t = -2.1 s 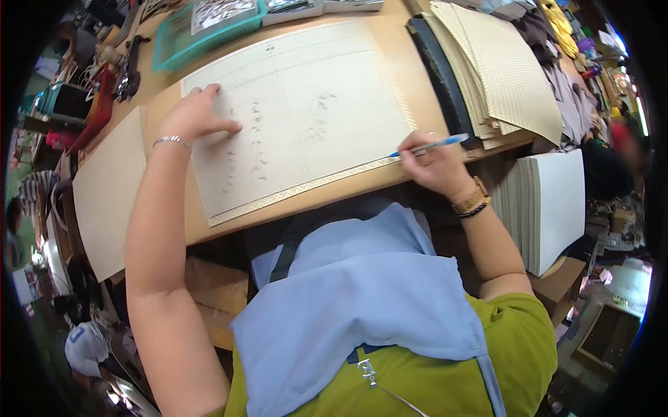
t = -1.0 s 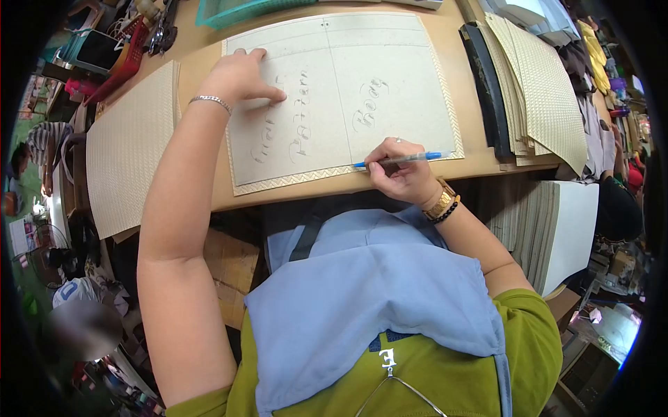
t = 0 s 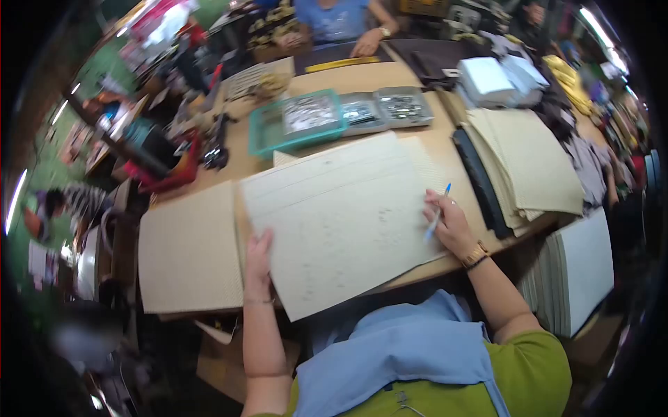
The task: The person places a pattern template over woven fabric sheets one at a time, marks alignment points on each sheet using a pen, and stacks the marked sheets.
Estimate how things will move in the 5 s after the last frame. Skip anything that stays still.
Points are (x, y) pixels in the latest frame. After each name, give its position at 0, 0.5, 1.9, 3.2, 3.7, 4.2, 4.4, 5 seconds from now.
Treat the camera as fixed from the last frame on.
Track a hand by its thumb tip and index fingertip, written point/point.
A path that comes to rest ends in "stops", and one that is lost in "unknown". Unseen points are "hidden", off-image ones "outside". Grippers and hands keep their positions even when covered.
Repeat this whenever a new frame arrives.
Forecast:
blue ballpoint pen: (438, 212) (442, 196) (538, 170) (567, 200) (552, 196) (456, 204) (455, 200) (449, 173)
gray cardboard pattern template: (339, 219) (307, 184) (354, 216) (470, 116) (436, 173) (369, 216) stops
cream woven fabric sheet: (365, 208) (386, 217) (535, 155) hidden (525, 154) stops
cream woven fabric sheet: (190, 250) (190, 250) (190, 250) (207, 253) (334, 222) (369, 222) stops
left hand: (269, 229)/(270, 222) (231, 242)/(250, 223) (262, 238)/(286, 226) (265, 244)/(263, 235) (333, 238)/(312, 207) (300, 214)/(278, 192) stops
right hand: (424, 216)/(427, 204) (437, 200)/(437, 196) (536, 170)/(537, 167) (556, 171)/(543, 156) (531, 177)/(524, 173) (441, 196)/(445, 179) (439, 194)/(443, 176) (432, 177)/(438, 162)

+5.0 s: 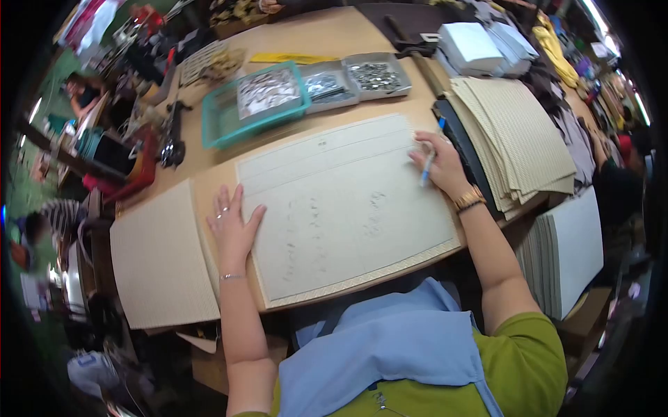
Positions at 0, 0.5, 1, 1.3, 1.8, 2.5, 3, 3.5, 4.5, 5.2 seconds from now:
blue ballpoint pen: (432, 152) (421, 145) (421, 143) (422, 142) (422, 144) (422, 142) (420, 143) (386, 107) (246, 144) (435, 101)
right hand: (412, 157)/(419, 139) (400, 157)/(406, 133) (401, 152)/(408, 132) (401, 152)/(410, 135) (401, 151)/(409, 136) (402, 150)/(409, 136) (402, 149)/(409, 130) (367, 100)/(358, 96) (236, 158)/(239, 156) (419, 103)/(418, 105)

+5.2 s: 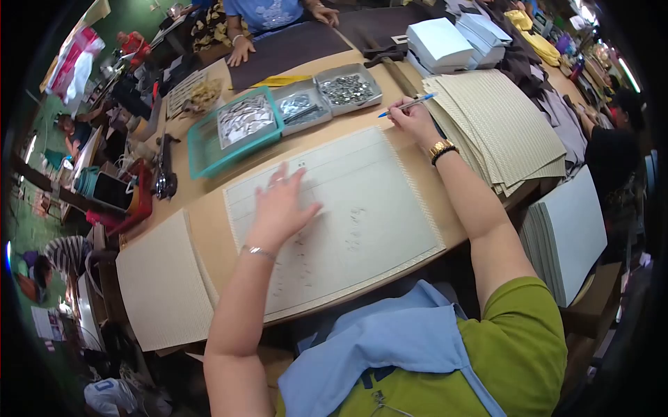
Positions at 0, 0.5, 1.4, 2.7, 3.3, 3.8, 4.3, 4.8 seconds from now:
blue ballpoint pen: (406, 105) (401, 111) (404, 101) (305, 137) (309, 136) (313, 196) (289, 306) (309, 293)
left hand: (317, 210)/(300, 171) (393, 189)/(374, 144) (373, 184)/(352, 140) (297, 241)/(271, 194) (296, 239)/(271, 198) stops
right hand: (390, 110)/(390, 112) (387, 120)/(388, 118) (386, 103)/(383, 104) (295, 151)/(305, 154) (303, 153)/(309, 153) (297, 214)/(296, 213) (278, 316)/(273, 314) (302, 305)/(294, 304)

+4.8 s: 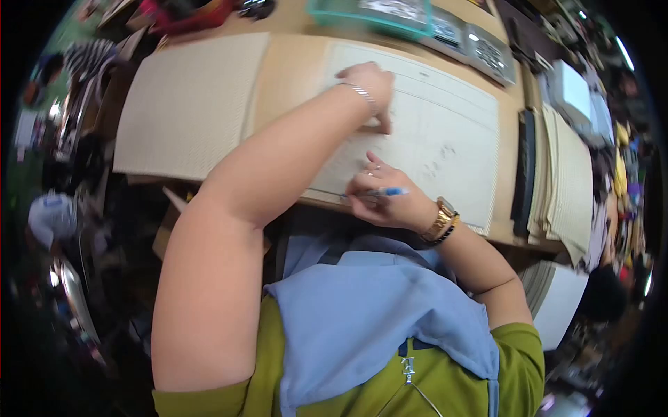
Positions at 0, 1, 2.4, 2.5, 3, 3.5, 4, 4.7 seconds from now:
blue ballpoint pen: (376, 193) (500, 240) (462, 225) (451, 218) (446, 222) (488, 210) (489, 199) (490, 179)
gray cardboard pattern template: (409, 136) (409, 136) (409, 136) (409, 136) (409, 136) (409, 136) (400, 134) (348, 85)
cream woven fabric sheet: (408, 139) (408, 139) (408, 139) (408, 139) (408, 139) (408, 139) (408, 139) (422, 146)
left hand: (383, 133)/(378, 85) (382, 132)/(385, 75) (381, 131)/(385, 76) (384, 131)/(381, 79) (380, 132)/(384, 76) (381, 127)/(378, 73) (324, 93)/(313, 72) (195, 125)/(219, 104)
right hand: (357, 201)/(353, 194) (483, 235)/(484, 234) (438, 223)/(438, 221) (428, 218)/(429, 217) (423, 220)/(426, 220) (471, 194)/(467, 186) (479, 195)/(486, 184) (469, 179)/(493, 165)

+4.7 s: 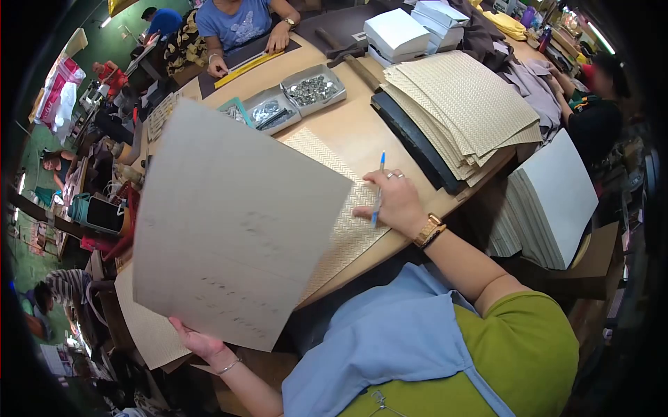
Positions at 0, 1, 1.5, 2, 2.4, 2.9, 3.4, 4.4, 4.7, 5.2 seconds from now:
blue ballpoint pen: (378, 190) (482, 108) (465, 129) (490, 84) (485, 112) (450, 171) (445, 162) (437, 145) (389, 169) (382, 165)
gray cardboard pattern template: (235, 224) (244, 211) (252, 209) (255, 210) (258, 211) (297, 222) (367, 106) (341, 191) (310, 212) (305, 215)
cream woven fabric sheet: (318, 214) (456, 102) (459, 101) (482, 97) (465, 98) (456, 96) stops
cream woven fabric sheet: (149, 328) (149, 328) (149, 328) (149, 328) (149, 328) (149, 328) (156, 308) (288, 232) (307, 217) (307, 217)
left hand: (172, 317)/(175, 296) (163, 315)/(168, 290) (162, 313)/(167, 285) (166, 312)/(171, 287) (168, 305)/(174, 282) (190, 275)/(193, 253) (197, 292)/(185, 294) (225, 229)/(211, 218) (230, 233)/(211, 220) (228, 237)/(212, 222)
right hand: (362, 208)/(369, 178) (467, 105)/(480, 95) (456, 141)/(457, 117) (477, 75)/(482, 84) (466, 108)/(482, 97) (414, 170)/(400, 155) (476, 117)/(455, 109) (406, 146)/(402, 138) (365, 172)/(369, 146) (359, 173)/(361, 147)

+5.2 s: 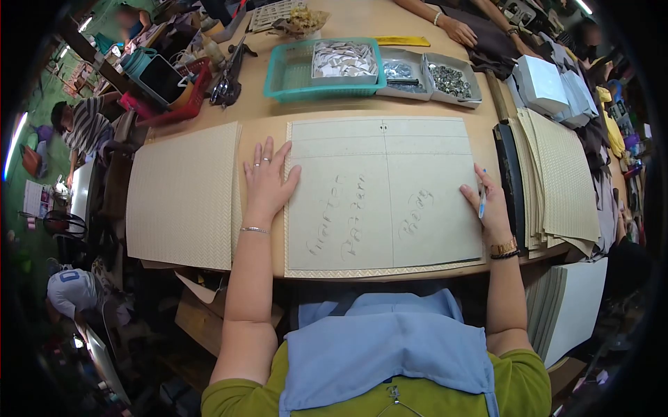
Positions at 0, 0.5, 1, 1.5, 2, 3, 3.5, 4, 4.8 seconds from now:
blue ballpoint pen: (483, 194) (477, 155) (475, 157) (474, 155) (474, 156) (474, 157) (396, 115) (307, 104) (399, 104)
left hand: (297, 170)/(287, 145) (296, 170)/(288, 144) (294, 170)/(288, 143) (294, 171)/(287, 145) (297, 169)/(287, 144) (358, 194)/(344, 151) (360, 197)/(341, 152) (359, 196)/(335, 152) (360, 197)/(340, 152)
right hand: (462, 188)/(473, 165) (457, 158)/(467, 137) (455, 163)/(465, 142) (453, 161)/(463, 141) (451, 161)/(461, 139) (454, 161)/(464, 144) (376, 110)/(370, 107) (291, 116)/(297, 113) (375, 104)/(374, 104)

